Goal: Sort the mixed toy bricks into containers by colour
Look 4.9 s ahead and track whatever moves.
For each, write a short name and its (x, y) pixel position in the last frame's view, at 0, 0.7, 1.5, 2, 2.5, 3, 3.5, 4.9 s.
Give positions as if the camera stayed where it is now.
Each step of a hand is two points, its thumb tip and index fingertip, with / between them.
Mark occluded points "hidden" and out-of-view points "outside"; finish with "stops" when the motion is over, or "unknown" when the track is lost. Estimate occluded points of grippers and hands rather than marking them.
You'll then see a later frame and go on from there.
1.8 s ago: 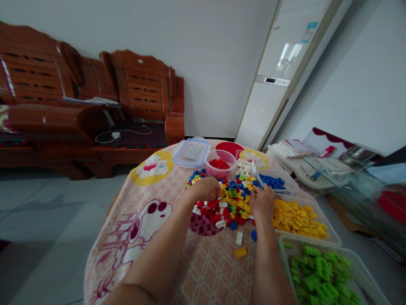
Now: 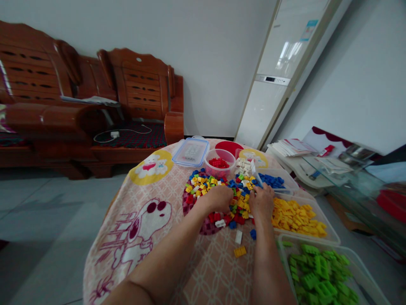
red toy brick: hidden hidden hidden (222, 189) (216, 166) hidden hidden hidden
left hand: (227, 212)/(226, 209) (219, 167)/(216, 168) (231, 223)/(232, 210) (223, 199)/(229, 194) (219, 169)/(219, 166) (215, 172)/(216, 171) (201, 196)/(198, 195) (188, 191)/(195, 188)

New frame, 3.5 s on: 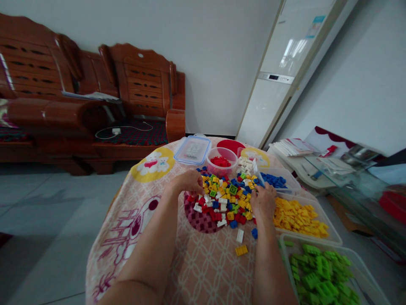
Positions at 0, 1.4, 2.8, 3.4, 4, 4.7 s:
left hand: (203, 194)/(200, 193) (190, 189)/(197, 186) (204, 201)/(203, 198) (200, 197)/(201, 195) (199, 195)/(206, 191) (202, 189)/(205, 186)

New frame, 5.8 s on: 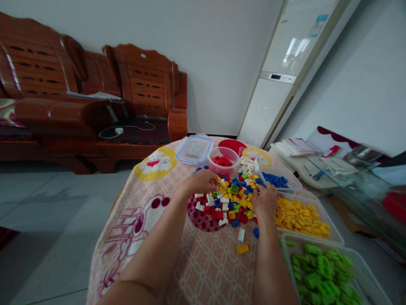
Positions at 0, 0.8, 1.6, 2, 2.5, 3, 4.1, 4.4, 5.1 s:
left hand: (216, 190)/(217, 189) (247, 248)/(249, 247) (226, 205)/(231, 206) (220, 181)/(223, 182) (228, 203)/(229, 200) unknown
right hand: (257, 190)/(256, 187) (264, 187)/(258, 185) (261, 187)/(257, 186) (261, 188)/(257, 186) (259, 188)/(256, 186) (259, 188)/(256, 186) (204, 219)/(195, 222) (218, 200)/(209, 195) (214, 216)/(219, 226)

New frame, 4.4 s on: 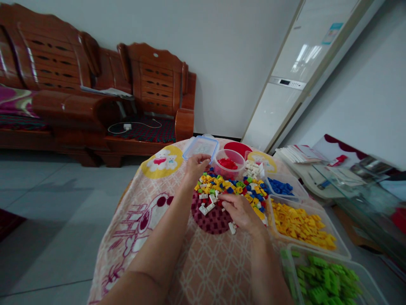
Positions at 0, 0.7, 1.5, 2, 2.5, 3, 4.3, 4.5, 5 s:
red toy brick: hidden hidden hidden hidden (221, 172) (223, 162) hidden hidden hidden
left hand: (210, 161)/(211, 158) (216, 166)/(218, 164) (223, 195)/(224, 197) (222, 201)/(225, 198) (224, 173)/(227, 172) (222, 167)/(222, 163) (205, 191)/(207, 194) (203, 194)/(204, 197) (207, 194)/(207, 195)
right hand: (224, 203)/(215, 197) (218, 219)/(224, 229) (267, 195)/(268, 189) (264, 196)/(264, 192) stops

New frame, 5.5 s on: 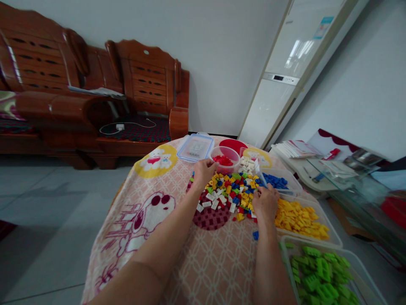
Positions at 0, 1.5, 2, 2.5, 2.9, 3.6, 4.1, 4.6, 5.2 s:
red toy brick: hidden hidden hidden hidden hidden hidden (215, 179) (213, 161) hidden
left hand: (217, 164)/(216, 169) (199, 196)/(201, 195) (216, 165)/(218, 162) (222, 194)/(219, 197) (206, 193)/(211, 194) (207, 202)/(211, 196) (216, 180)/(217, 181) (215, 163)/(215, 159) (219, 199)/(215, 199)

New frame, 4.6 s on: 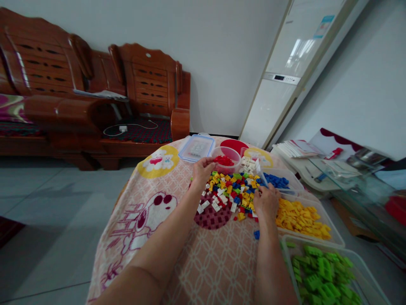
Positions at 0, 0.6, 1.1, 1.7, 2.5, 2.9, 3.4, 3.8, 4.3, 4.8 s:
red toy brick: hidden hidden hidden hidden hidden (226, 200) (214, 168) (217, 161) hidden hidden
left hand: (216, 163)/(216, 160) (220, 199)/(216, 199) (215, 193)/(214, 197) (222, 166)/(219, 166) (226, 209)/(222, 200) (223, 203)/(221, 199) (218, 168)/(217, 172) (217, 164)/(218, 164) (215, 177)/(216, 179) (208, 190)/(212, 192)

